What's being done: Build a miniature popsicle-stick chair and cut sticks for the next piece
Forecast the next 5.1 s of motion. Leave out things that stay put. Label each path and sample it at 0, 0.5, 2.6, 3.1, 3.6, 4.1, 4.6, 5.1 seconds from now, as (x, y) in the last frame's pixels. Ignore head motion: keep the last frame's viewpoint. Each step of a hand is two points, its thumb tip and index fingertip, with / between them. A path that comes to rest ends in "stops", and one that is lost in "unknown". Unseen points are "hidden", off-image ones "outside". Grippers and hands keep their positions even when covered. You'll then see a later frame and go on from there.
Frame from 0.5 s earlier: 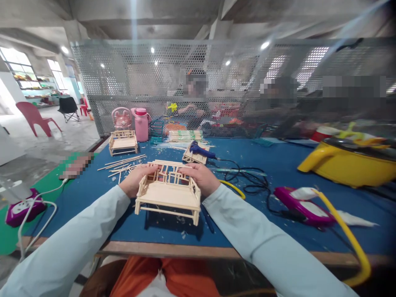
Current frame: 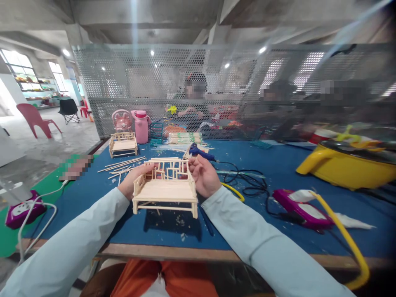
miniature wooden stick chair: (165, 187) (181, 169) hidden hidden (98, 140) stops
left hand: (156, 165)/(160, 166) (138, 148)/(138, 147) unknown
right hand: (194, 156)/(188, 164) (190, 153)/(181, 158) unknown

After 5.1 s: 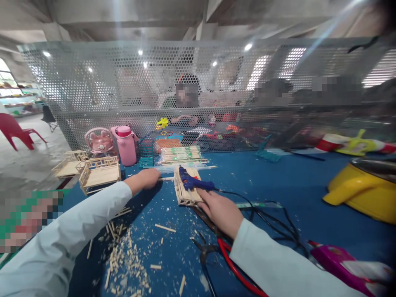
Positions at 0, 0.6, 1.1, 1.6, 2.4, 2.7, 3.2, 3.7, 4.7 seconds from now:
pair of wooden chopsticks: (168, 179) (165, 178) (205, 217) (159, 252) (135, 242) (133, 285) (140, 208) (164, 190) hidden
clear and green plastic chopstick wrapper: (170, 179) (175, 176) (218, 212) (151, 213) (124, 208) (80, 201) (69, 183) hidden hidden
bunch of long wooden sticks: (103, 203) (103, 203) (103, 203) (103, 203) (103, 203) (103, 203) (103, 203) (105, 200) (83, 199)
pile of wood offcuts and shavings: (126, 257) (126, 257) (126, 257) (126, 257) (126, 257) (126, 257) (126, 257) (126, 257) (124, 249)
flat wooden stick platform: (188, 188) (207, 195) (205, 200) stops
left hand: (155, 181)/(155, 182) (143, 183)/(144, 185) (171, 229)/(171, 237) (165, 225)/(169, 237) (128, 206)/(131, 209) (77, 189)/(68, 196) (78, 186)/(82, 195) (94, 209)/(91, 212) (88, 192)/(95, 203)
right hand: (201, 201)/(196, 190) (223, 213)/(222, 209) (226, 213)/(220, 206) (186, 284)/(186, 226) (149, 270)/outside outside (163, 223)/(170, 232) (179, 204)/(183, 220) (137, 275)/(156, 226)

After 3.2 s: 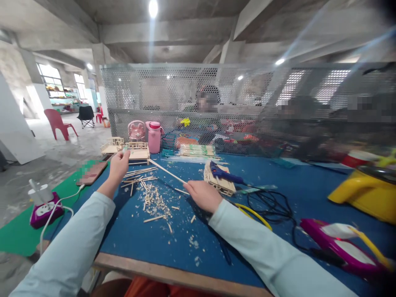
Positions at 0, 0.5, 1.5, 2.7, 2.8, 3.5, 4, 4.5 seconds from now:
pair of wooden chopsticks: (170, 173) (187, 165) hidden hidden hidden hidden hidden hidden
bunch of long wooden sticks: (140, 172) (138, 172) (136, 159) (129, 156) (130, 157) (137, 161) stops
pile of wood offcuts and shavings: (153, 200) (153, 200) (154, 201) (142, 194) stops
left hand: (130, 153)/(130, 160) (131, 177)/(128, 178) (139, 155)/(142, 162) (133, 151)/(136, 160) (135, 151)/(137, 161) (143, 158)/(144, 165) stops
right hand: (185, 184)/(189, 194) (198, 176)/(199, 189) (165, 213)/(177, 192) (148, 195)/(151, 183) (175, 205)/(180, 201) (222, 224)/(223, 211) (217, 210)/(221, 219) (214, 228)/(218, 213)

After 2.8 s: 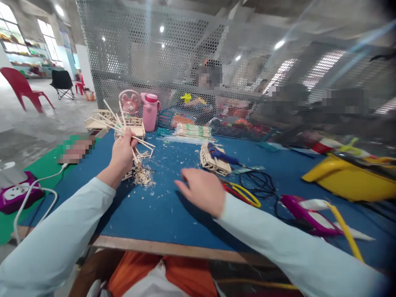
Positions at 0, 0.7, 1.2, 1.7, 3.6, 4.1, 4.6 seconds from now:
bunch of long wooden sticks: (125, 133) (148, 139) (137, 137) (138, 139) (101, 123) (103, 123) (111, 124)
pile of wood offcuts and shavings: (142, 175) (142, 175) (142, 175) (142, 175) (137, 172) (133, 169) (128, 167)
left hand: (131, 125)/(134, 137) (140, 133)/(142, 143) (141, 132)/(142, 143) (143, 133)/(144, 145) (115, 115)/(121, 129) (115, 116)/(121, 128) (121, 120)/(125, 132)
right hand: (176, 184)/(180, 180) (219, 200)/(220, 189) (220, 189)/(222, 197) (212, 204)/(214, 191) (141, 192)/(152, 162) unknown

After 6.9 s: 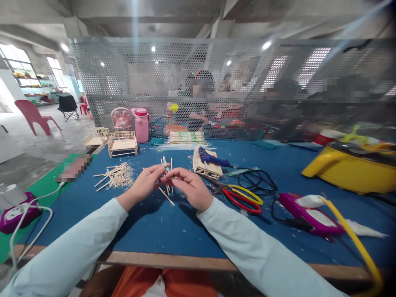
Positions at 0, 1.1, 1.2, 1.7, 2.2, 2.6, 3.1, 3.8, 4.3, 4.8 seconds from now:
clear and green plastic chopstick wrapper: (166, 169) (168, 177) (168, 178) (171, 178) (152, 175) (178, 179) (282, 294) hidden hidden hidden
left hand: (166, 168)/(172, 167) (175, 181)/(165, 159) (177, 184)/(167, 160) (171, 173)/(174, 171) (144, 151)/(142, 158) (148, 152)/(150, 156) (159, 181)/(159, 179) (153, 175)/(153, 171) (157, 171)/(157, 167) (172, 163)/(170, 160)
right hand: (173, 181)/(167, 175) (168, 178)/(163, 181) (170, 173)/(165, 179) (174, 174)/(175, 174) (163, 197)/(166, 204) (204, 191)/(215, 192) unknown

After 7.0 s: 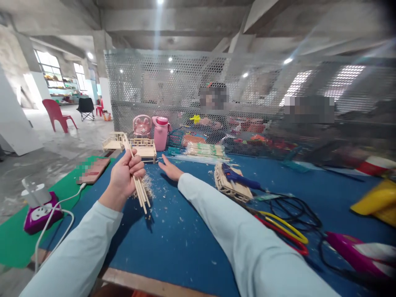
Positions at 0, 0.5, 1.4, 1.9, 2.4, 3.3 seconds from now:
bunch of long wooden sticks: (136, 175) (177, 230) (178, 229) (196, 235) (191, 232) (216, 197)
pile of wood offcuts and shavings: (143, 189) (143, 189) (137, 184) stops
left hand: (130, 150)/(134, 152) (186, 192)/(189, 204) (185, 210)/(193, 229) (198, 217)/(203, 236) (199, 206)/(198, 212) (207, 210)/(202, 211)
right hand: (157, 164)/(161, 156) (143, 194)/(151, 172) (148, 229)/(150, 191) (133, 184)/(144, 165) (145, 168)/(150, 162) (209, 189)/(204, 189)

